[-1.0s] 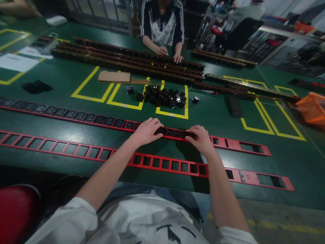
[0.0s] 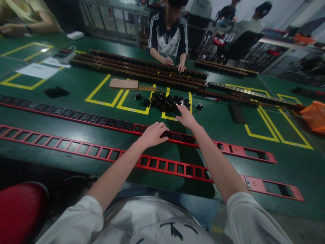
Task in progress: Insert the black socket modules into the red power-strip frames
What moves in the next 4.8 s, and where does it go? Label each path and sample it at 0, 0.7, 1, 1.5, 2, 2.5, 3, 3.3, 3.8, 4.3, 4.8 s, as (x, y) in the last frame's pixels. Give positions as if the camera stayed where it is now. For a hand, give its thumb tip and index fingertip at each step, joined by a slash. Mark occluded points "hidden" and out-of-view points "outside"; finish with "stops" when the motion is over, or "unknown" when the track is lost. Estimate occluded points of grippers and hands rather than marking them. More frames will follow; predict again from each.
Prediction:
black socket module: (199, 106) (199, 106) (199, 106) (199, 106) (199, 106) (199, 106) (200, 111) (198, 117) (200, 122) (216, 133) (217, 132)
right hand: (176, 117)/(175, 105) (206, 136)/(207, 126) (207, 136)/(206, 127) (207, 135)/(206, 126) (203, 134)/(208, 127) (205, 124)/(205, 120) (200, 115)/(200, 109) (203, 123)/(205, 115) (198, 125)/(199, 122) (217, 130)/(215, 127) (214, 133)/(214, 126)

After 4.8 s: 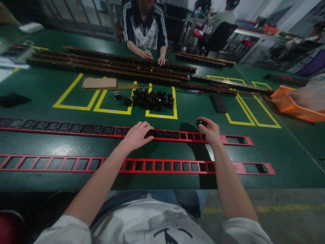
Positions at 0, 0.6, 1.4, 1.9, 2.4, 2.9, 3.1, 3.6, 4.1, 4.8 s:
black socket module: (201, 123) (204, 124) (204, 123) (199, 129) (192, 133) (188, 135) stops
right hand: (198, 125)/(198, 118) (197, 127)/(202, 119) (196, 127)/(202, 120) (198, 127)/(195, 125) (188, 136)/(188, 128) (184, 138)/(183, 130) (184, 139)/(182, 131) (184, 138)/(180, 129) (184, 138)/(181, 130) (185, 139)/(183, 133)

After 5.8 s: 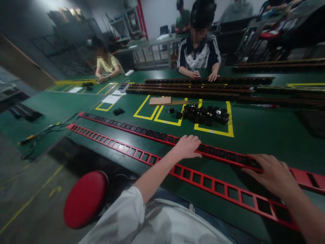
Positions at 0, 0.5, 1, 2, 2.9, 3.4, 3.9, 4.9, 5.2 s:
long red power-strip frame with sockets: (160, 136) (150, 134) (142, 130) (154, 129) stops
black socket module: hidden hidden hidden hidden (223, 128) (224, 131) (229, 134) (221, 137) (221, 137)
left hand: (203, 155)/(198, 146) (187, 152)/(186, 141) (167, 143)/(169, 135) (201, 146)/(201, 142) (202, 151)/(199, 142) stops
right hand: (242, 165)/(246, 157) (224, 160)/(228, 154) (198, 154)/(202, 144) (212, 134)/(211, 131) (221, 130)/(220, 122) (221, 134)/(220, 129) (224, 135)/(229, 130) (220, 142)/(216, 132) (223, 142)/(216, 132)

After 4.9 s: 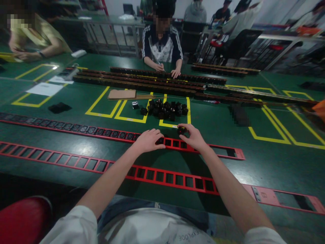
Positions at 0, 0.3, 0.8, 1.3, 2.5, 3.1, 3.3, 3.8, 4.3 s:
black socket module: (182, 130) (182, 130) (183, 128) (184, 129) (173, 139) (172, 140) (172, 140) stops
right hand: (181, 135)/(178, 126) (184, 134)/(177, 126) (180, 132)/(179, 125) (178, 133)/(180, 127) (171, 143)/(172, 137) (171, 144)/(171, 139) (171, 145)/(170, 140) stops

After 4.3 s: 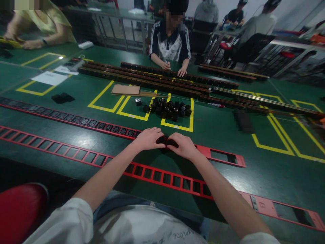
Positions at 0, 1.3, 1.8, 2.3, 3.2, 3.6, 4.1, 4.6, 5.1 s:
right hand: (169, 145)/(168, 141) (170, 145)/(169, 142) (169, 146)/(168, 143) (169, 146)/(168, 143) (170, 145)/(168, 142) (172, 140)/(171, 136) (182, 131)/(184, 123) (189, 120)/(190, 122) (190, 127)/(192, 123)

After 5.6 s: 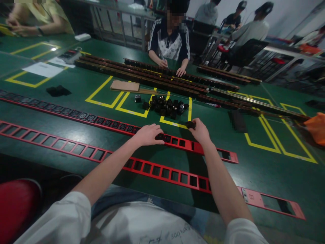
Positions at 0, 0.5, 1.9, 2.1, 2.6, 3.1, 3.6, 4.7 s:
black socket module: (190, 125) (195, 126) (192, 124) (192, 125) (192, 124) (191, 126) (186, 127) (178, 141)
right hand: (190, 128)/(191, 122) (190, 127)/(195, 128) (189, 127)/(192, 125) (189, 127)/(192, 125) (188, 127)/(192, 125) (188, 127)/(191, 125) (181, 129)/(185, 127) (175, 144)/(177, 142)

